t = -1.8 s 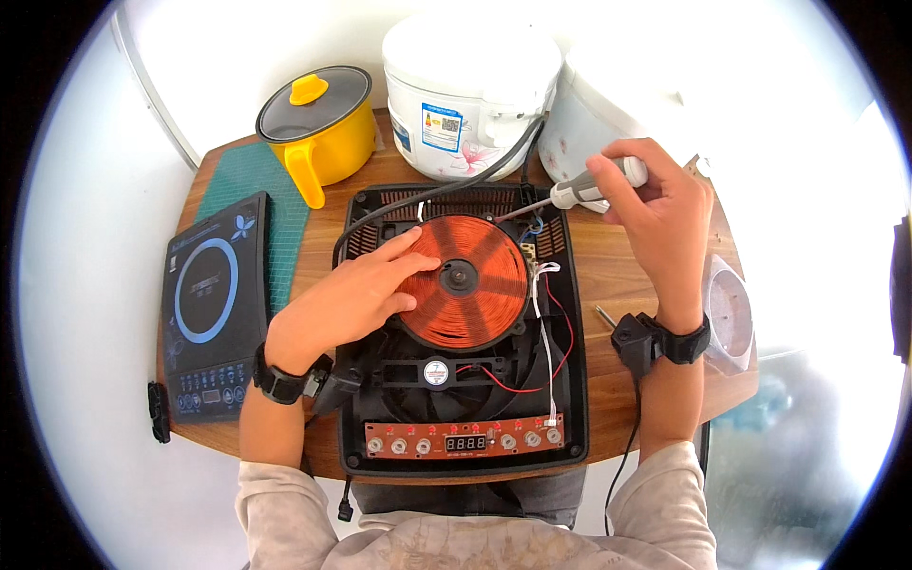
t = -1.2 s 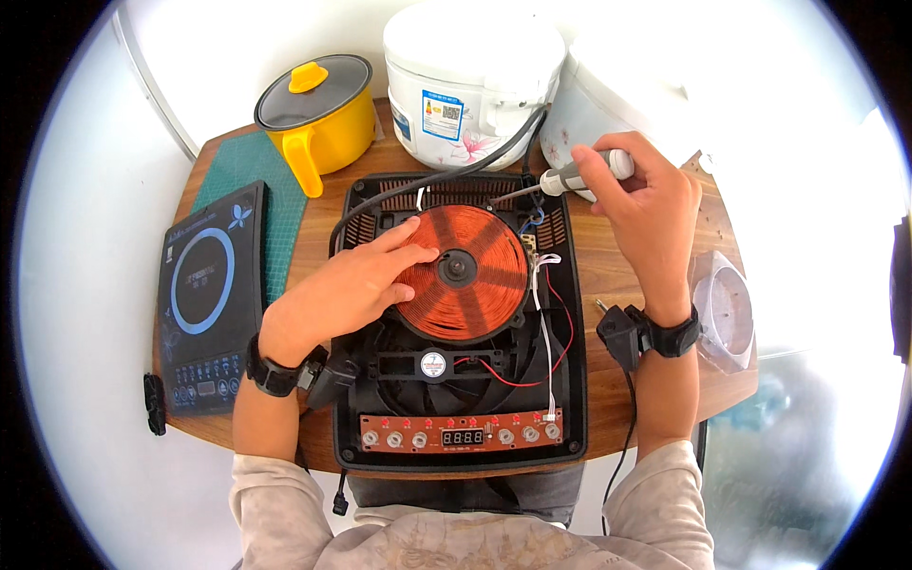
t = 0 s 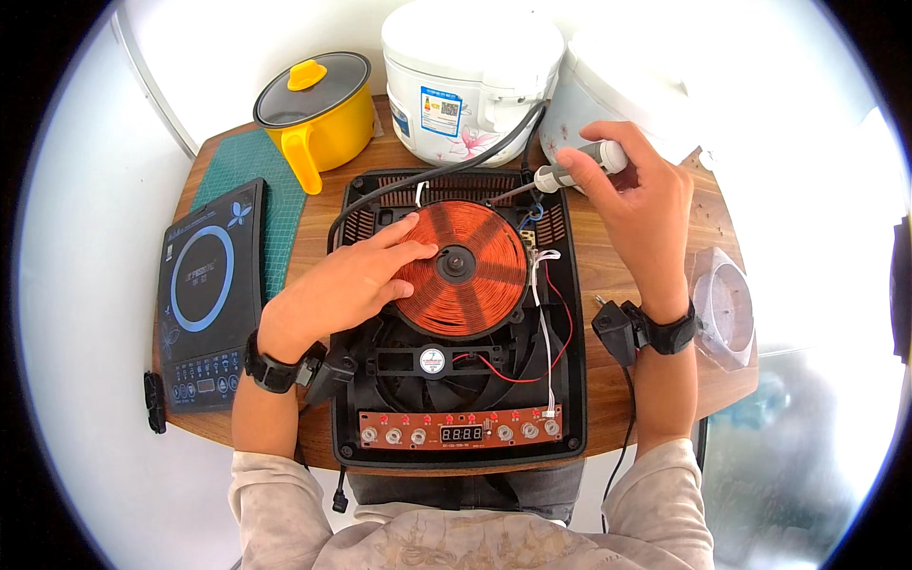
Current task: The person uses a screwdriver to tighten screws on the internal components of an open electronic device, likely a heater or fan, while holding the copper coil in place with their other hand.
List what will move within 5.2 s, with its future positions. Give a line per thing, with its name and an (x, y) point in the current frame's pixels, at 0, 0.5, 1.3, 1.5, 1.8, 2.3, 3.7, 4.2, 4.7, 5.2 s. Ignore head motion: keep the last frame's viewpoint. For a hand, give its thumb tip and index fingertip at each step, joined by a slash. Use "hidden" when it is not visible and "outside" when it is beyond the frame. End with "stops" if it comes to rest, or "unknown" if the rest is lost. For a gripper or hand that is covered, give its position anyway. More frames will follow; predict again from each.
grey and white screwdriver: (561, 172) (570, 165) (570, 150) (573, 158) (565, 165) (553, 162) (560, 172) stops
right hand: (556, 154)/(586, 142) (587, 141)/(608, 117) (575, 131)/(611, 111) (572, 135)/(618, 127) (567, 143)/(598, 123) (565, 166)/(568, 126) (561, 164)/(577, 120) (557, 172)/(572, 138) (558, 174)/(576, 148) (560, 174)/(581, 147)

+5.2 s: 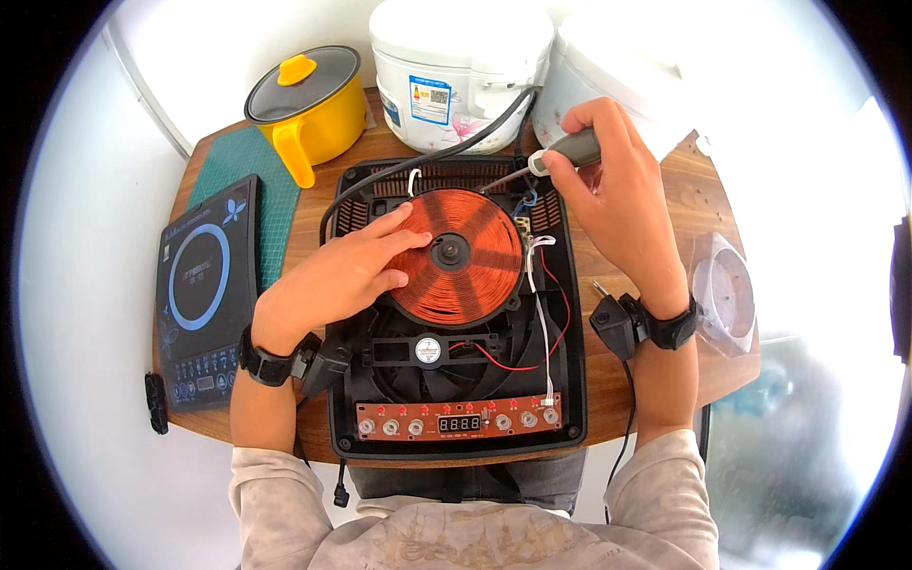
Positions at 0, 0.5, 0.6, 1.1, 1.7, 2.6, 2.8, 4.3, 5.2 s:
grey and white screwdriver: (551, 158) (547, 164) (548, 165) (544, 167) (546, 166) (545, 167) (546, 170) (602, 163) (700, 320)
open black induction cooker base with copper coil: (452, 304) (452, 304) (452, 304) (452, 304) (452, 304) (452, 304) (452, 304) (452, 304) (428, 336)
left hand: (398, 284)/(420, 240) (398, 285)/(420, 241) (398, 284)/(420, 240) (400, 329)/(414, 240) (402, 331)/(416, 242) (403, 327)/(418, 239) (402, 327)/(417, 240) (429, 384)/(445, 315) (412, 458)/(449, 428)
right hand: (551, 158)/(571, 130) (548, 166)/(571, 134) (550, 168)/(571, 135) (537, 167)/(556, 139) (558, 178)/(556, 145) (555, 181)/(559, 146) (548, 179)/(563, 152) (611, 155)/(646, 128) (674, 308)/(678, 285)

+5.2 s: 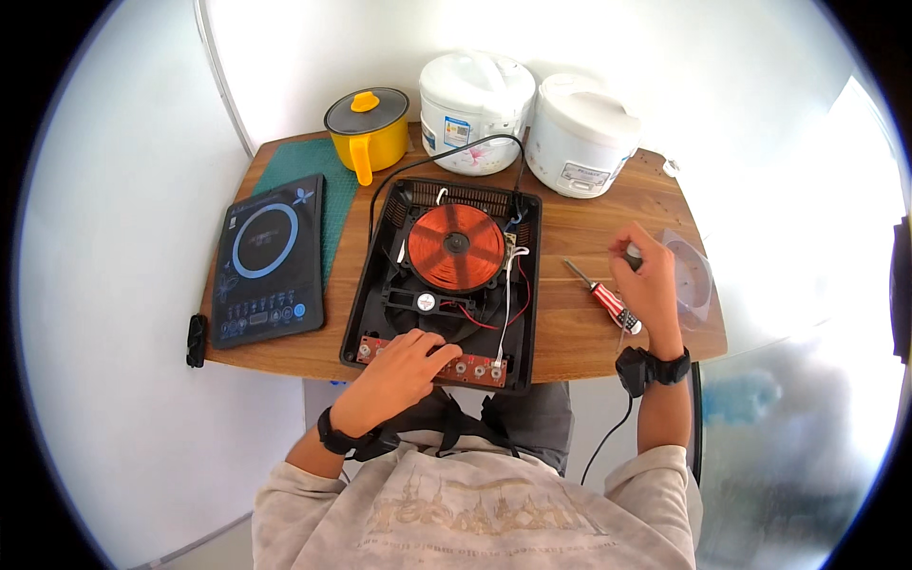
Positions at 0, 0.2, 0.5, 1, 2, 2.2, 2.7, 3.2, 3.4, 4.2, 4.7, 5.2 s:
grey and white screwdriver: (631, 262) (584, 247) (552, 257) (573, 309) (550, 357) (561, 357) (620, 296) (560, 287) (562, 278) (558, 267) (550, 264) (544, 269)
open black induction cooker base with copper coil: (447, 281) (439, 301) (433, 317) (423, 300) (429, 277) stops
left hand: (425, 383)/(457, 351) (406, 405)/(440, 372) (390, 415)/(427, 388) (328, 349)/(362, 332) (328, 276)/(369, 257) (388, 303)/(421, 277) (475, 301)/(490, 279) (478, 309)/(491, 281) (479, 309)/(491, 281) unknown
right hand: (611, 255)/(611, 239) (563, 240)/(567, 226) (537, 255)/(542, 241) (547, 307)/(558, 307) (526, 354)/(543, 355) (541, 364)/(557, 349) (625, 299)/(656, 276) (563, 287)/(590, 259) (565, 281)/(591, 255) (553, 269)/(575, 245) (531, 260)/(548, 244) (529, 270)/(548, 241)

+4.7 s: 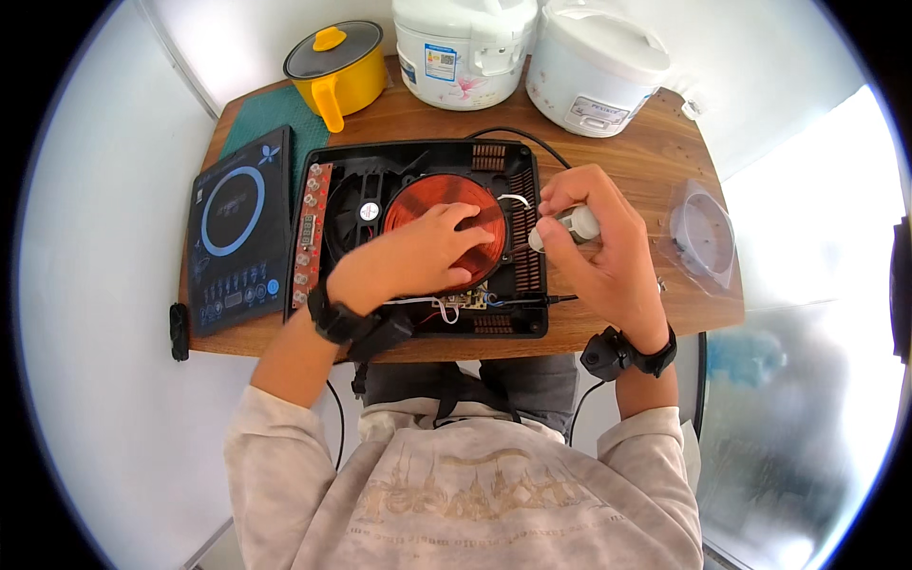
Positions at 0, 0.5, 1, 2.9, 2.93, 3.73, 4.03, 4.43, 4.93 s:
grey and white screwdriver: (563, 231) (554, 238) (563, 240) (580, 224) (579, 224) (538, 221) (588, 243) (584, 269) (585, 277)
left hand: (461, 278)/(485, 239) (445, 270)/(491, 220) (450, 273)/(487, 222) (453, 261)/(476, 225) stops
right hand: (538, 225)/(560, 205) (535, 238)/(561, 201) (538, 238)/(574, 217) (581, 218)/(610, 193) (578, 216)/(608, 189) (530, 240)/(533, 184) (581, 253)/(628, 219) (576, 276)/(619, 262) (579, 281)/(621, 270)

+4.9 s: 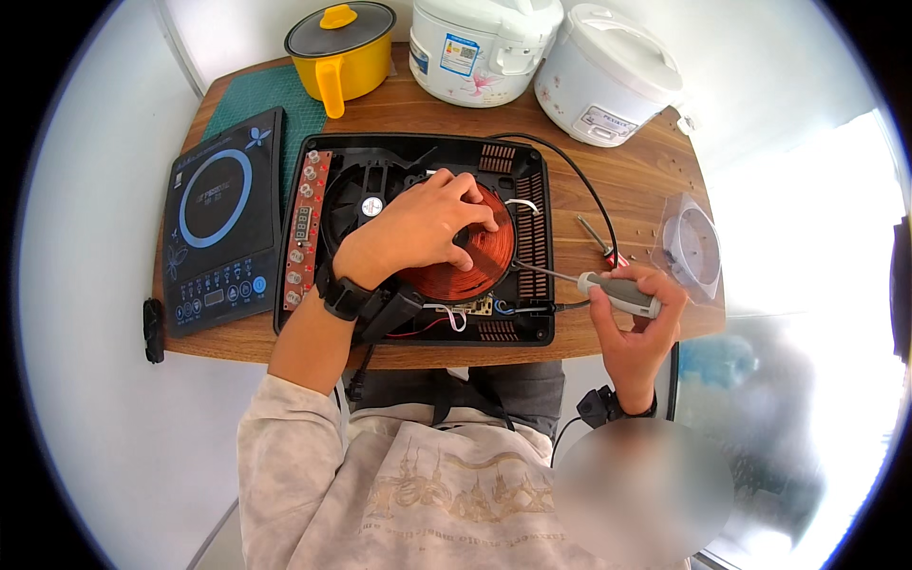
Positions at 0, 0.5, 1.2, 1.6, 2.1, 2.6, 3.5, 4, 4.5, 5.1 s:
grey and white screwdriver: (598, 288) (573, 299) (597, 296) (600, 284) (605, 272) (606, 271) (594, 229) (573, 214) (540, 239) (552, 266)
right hand: (591, 291)/(635, 284) (560, 306)/(597, 302) (590, 303)/(636, 288) (602, 297)/(639, 272) (612, 278)/(646, 256) (614, 277)/(649, 254) (581, 215)/(620, 189) (567, 216)/(591, 161) (537, 256)/(529, 206) (541, 279)/(545, 251)

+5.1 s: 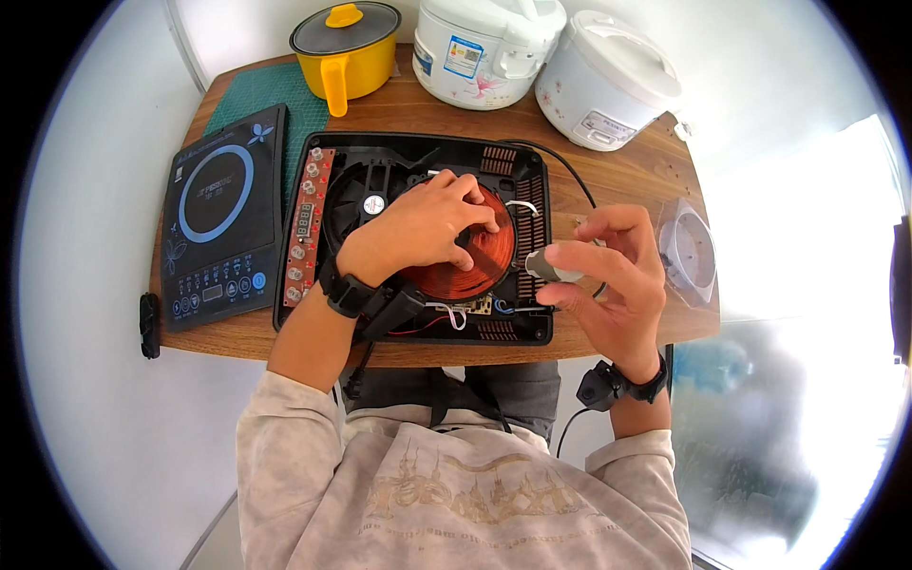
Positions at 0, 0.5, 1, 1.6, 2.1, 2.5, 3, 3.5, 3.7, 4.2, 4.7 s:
grey and white screwdriver: (553, 265) (559, 255) (562, 256) (575, 260) (607, 248) (589, 279) (582, 286) (580, 288) (591, 283) stops
right hand: (541, 278)/(547, 250) (557, 270)/(563, 231) (570, 267)/(571, 238) (589, 278)/(597, 252) (602, 259)/(652, 204) (586, 291)/(615, 261) (572, 300)/(608, 271) (567, 297)/(605, 269) (571, 286)/(620, 261) (572, 276)/(627, 273) (570, 274)/(624, 274)

